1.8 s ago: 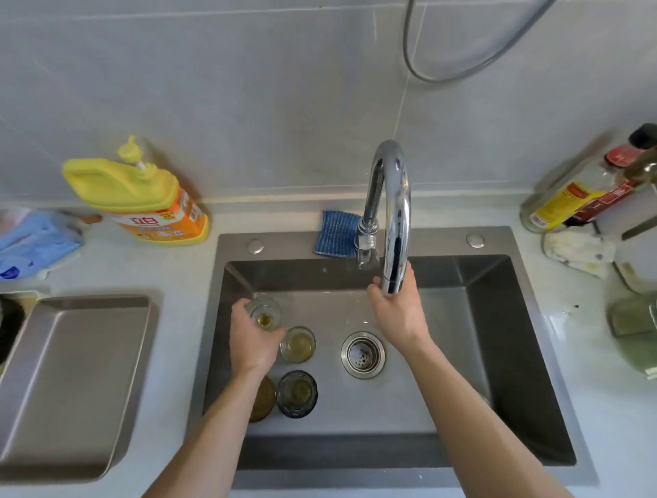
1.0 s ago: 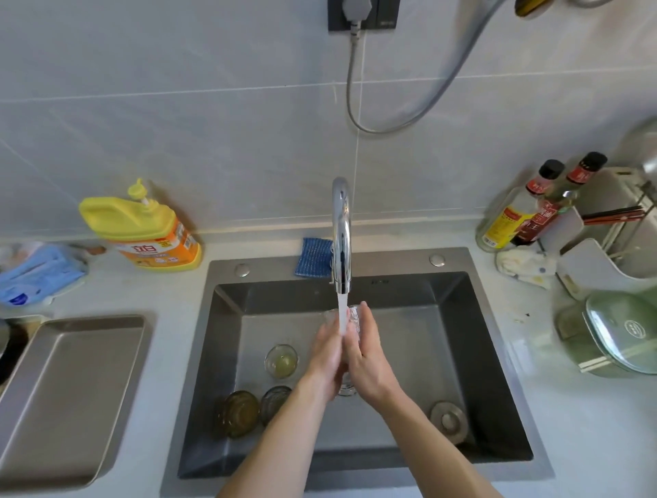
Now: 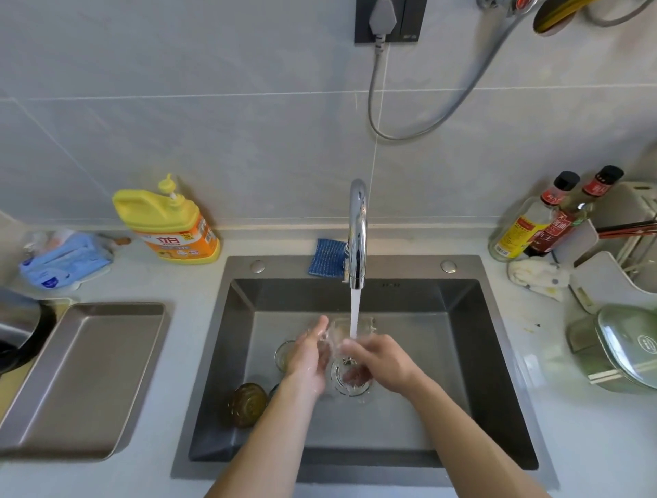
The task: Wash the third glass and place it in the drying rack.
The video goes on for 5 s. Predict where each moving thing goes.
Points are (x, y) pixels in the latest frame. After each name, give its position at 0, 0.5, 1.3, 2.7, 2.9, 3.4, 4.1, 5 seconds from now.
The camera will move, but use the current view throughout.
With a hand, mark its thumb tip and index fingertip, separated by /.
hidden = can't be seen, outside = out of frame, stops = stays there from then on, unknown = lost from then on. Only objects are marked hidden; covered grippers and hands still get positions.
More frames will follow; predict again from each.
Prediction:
clear ribbed stemmed glass: (344, 339) (336, 330) (339, 329) (341, 334) (338, 336) (350, 332) (357, 341) (339, 331)
left hand: (333, 320)/(334, 333) (322, 312)/(350, 333) (324, 313)/(351, 331) (323, 318)/(341, 328) (329, 315)/(352, 333) (343, 332)/(365, 338) (365, 301)/(367, 314) (320, 314)/(334, 327)
right hand: (341, 344)/(337, 354) (336, 353)/(321, 345) (335, 336)/(330, 352) (343, 358)/(351, 370) (346, 333)/(337, 346) (337, 352)/(356, 339) (362, 307)/(366, 320) (329, 322)/(338, 319)

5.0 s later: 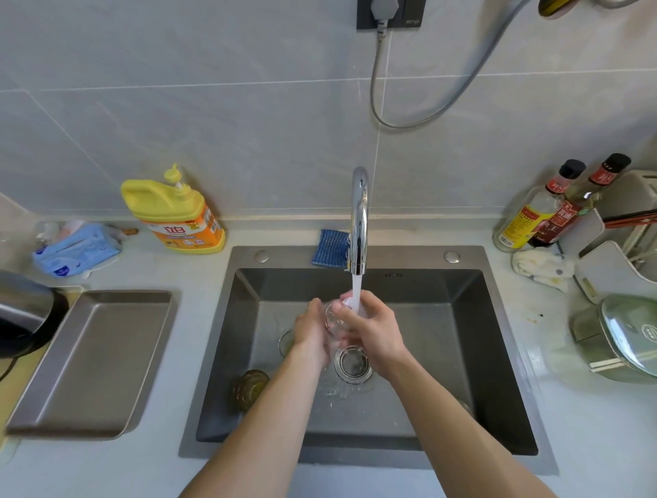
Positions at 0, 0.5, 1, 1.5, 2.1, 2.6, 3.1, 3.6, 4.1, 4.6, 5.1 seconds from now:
clear ribbed stemmed glass: (341, 318) (354, 315) (356, 303) (354, 311) (354, 330) (340, 318) (342, 310) (347, 320) stops
left hand: (323, 301)/(336, 315) (363, 305)/(370, 323) (341, 283)/(373, 295) (334, 290)/(350, 315) (345, 303)/(359, 324) (332, 293)/(343, 312) (325, 293)/(354, 308) (333, 298)/(349, 319) (324, 299)/(345, 320) (328, 297)/(352, 317) (325, 303)/(348, 319)
right hand: (331, 308)/(340, 306) (351, 309)/(354, 328) (342, 306)/(372, 278) (345, 307)/(366, 307) (366, 290)/(378, 302) (326, 330)/(327, 345) (334, 311)/(337, 338) (339, 336)/(344, 351) (342, 347)/(352, 354) (343, 330)/(351, 351) (340, 337)/(349, 347)

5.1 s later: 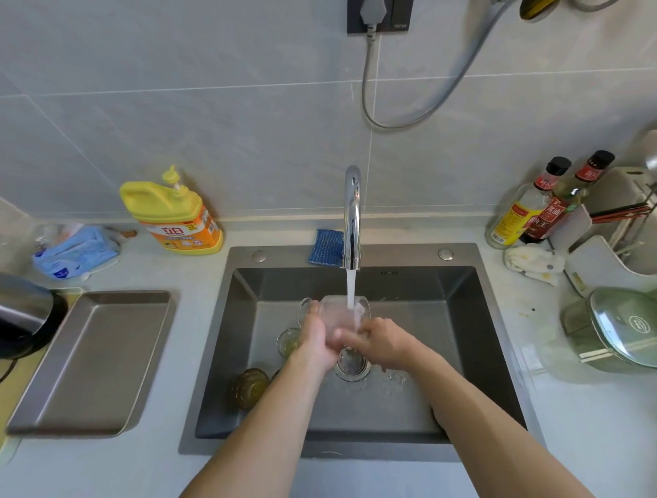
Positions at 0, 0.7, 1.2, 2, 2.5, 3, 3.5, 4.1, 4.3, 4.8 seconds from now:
clear ribbed stemmed glass: (341, 315) (355, 321) (354, 325) (341, 304) (349, 311) (329, 310) (348, 309) (340, 316) (345, 318) (363, 334)
left hand: (321, 299)/(344, 315) (361, 311)/(374, 331) (354, 316)/(357, 319) (342, 273)/(336, 287) (360, 279)/(371, 294) (304, 291)/(347, 302) (355, 294)/(366, 309) (353, 344)/(351, 304) (364, 323)/(351, 312) (370, 302)/(381, 332)
right hand: (336, 331)/(345, 342) (337, 351)/(352, 296) (344, 353)/(354, 310) (336, 308)/(354, 277) (357, 286)/(357, 288) (346, 291)/(348, 314) (378, 302)/(370, 315) (353, 276)/(340, 273) (351, 276)/(345, 264) (370, 298)/(364, 318)

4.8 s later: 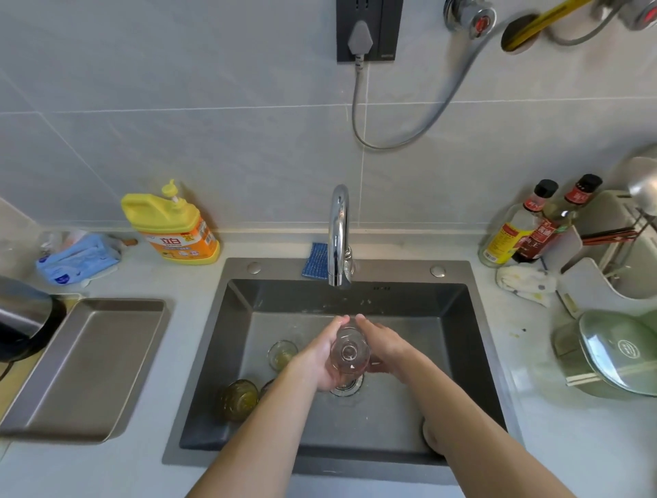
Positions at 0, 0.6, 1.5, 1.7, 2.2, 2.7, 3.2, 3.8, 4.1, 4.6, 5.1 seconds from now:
clear ribbed stemmed glass: (349, 350) (349, 353) outside outside hidden hidden hidden hidden hidden hidden hidden
left hand: (357, 318)/(367, 348) (365, 369)/(361, 339) outside outside unknown
right hand: (358, 314)/(353, 333) (379, 355)/(378, 337) outside outside unknown

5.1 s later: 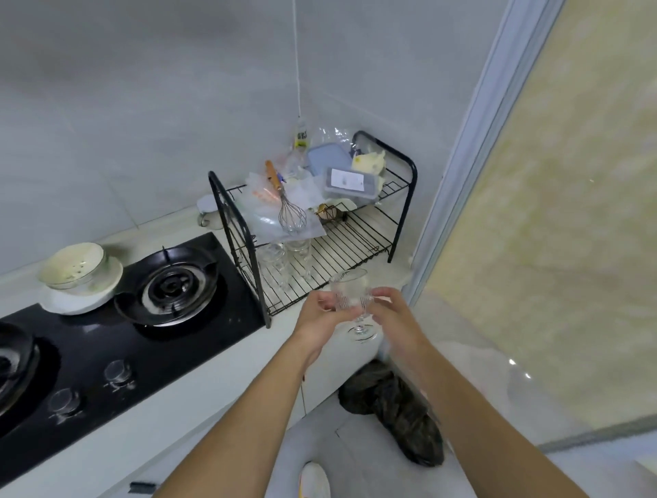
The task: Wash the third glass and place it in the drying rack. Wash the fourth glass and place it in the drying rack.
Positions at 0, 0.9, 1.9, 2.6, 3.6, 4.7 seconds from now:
clear ribbed stemmed glass: (353, 300) (352, 251) (333, 239) (337, 233) hidden hidden
left hand: (362, 313)/(338, 300) (330, 253)/(332, 251) (336, 256)/(322, 253) (300, 284)/(293, 280) unknown
right hand: (368, 307)/(369, 298) (354, 241)/(351, 224) (340, 245)/(337, 243) (320, 273)/(317, 272) outside unknown

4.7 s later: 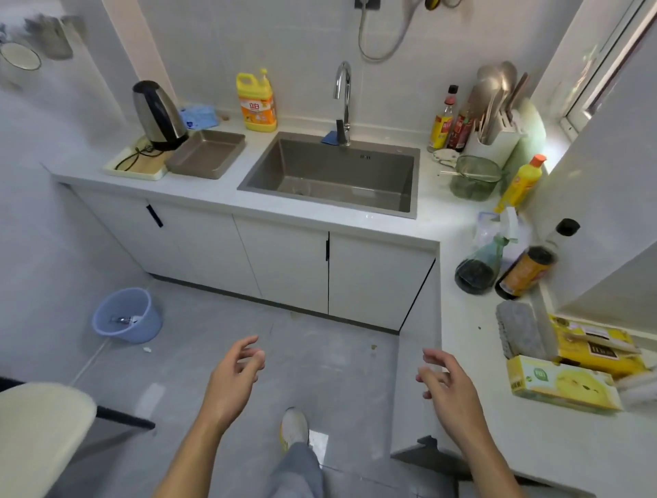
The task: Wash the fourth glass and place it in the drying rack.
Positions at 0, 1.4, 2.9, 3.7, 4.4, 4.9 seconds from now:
small clear drinking glass: hidden (300, 147) (305, 175) (330, 145) stops
left hand: (259, 353)/(259, 338) (275, 166)/(275, 164) (312, 183)/(300, 175) (329, 137)/(339, 142) (336, 134)/(341, 149) (332, 139)/(334, 156)
right hand: (423, 367)/(423, 351) (343, 172)/(342, 169) (339, 168)/(340, 165) (336, 128)/(340, 135) (335, 135)/(339, 139) (322, 144)/(320, 153)

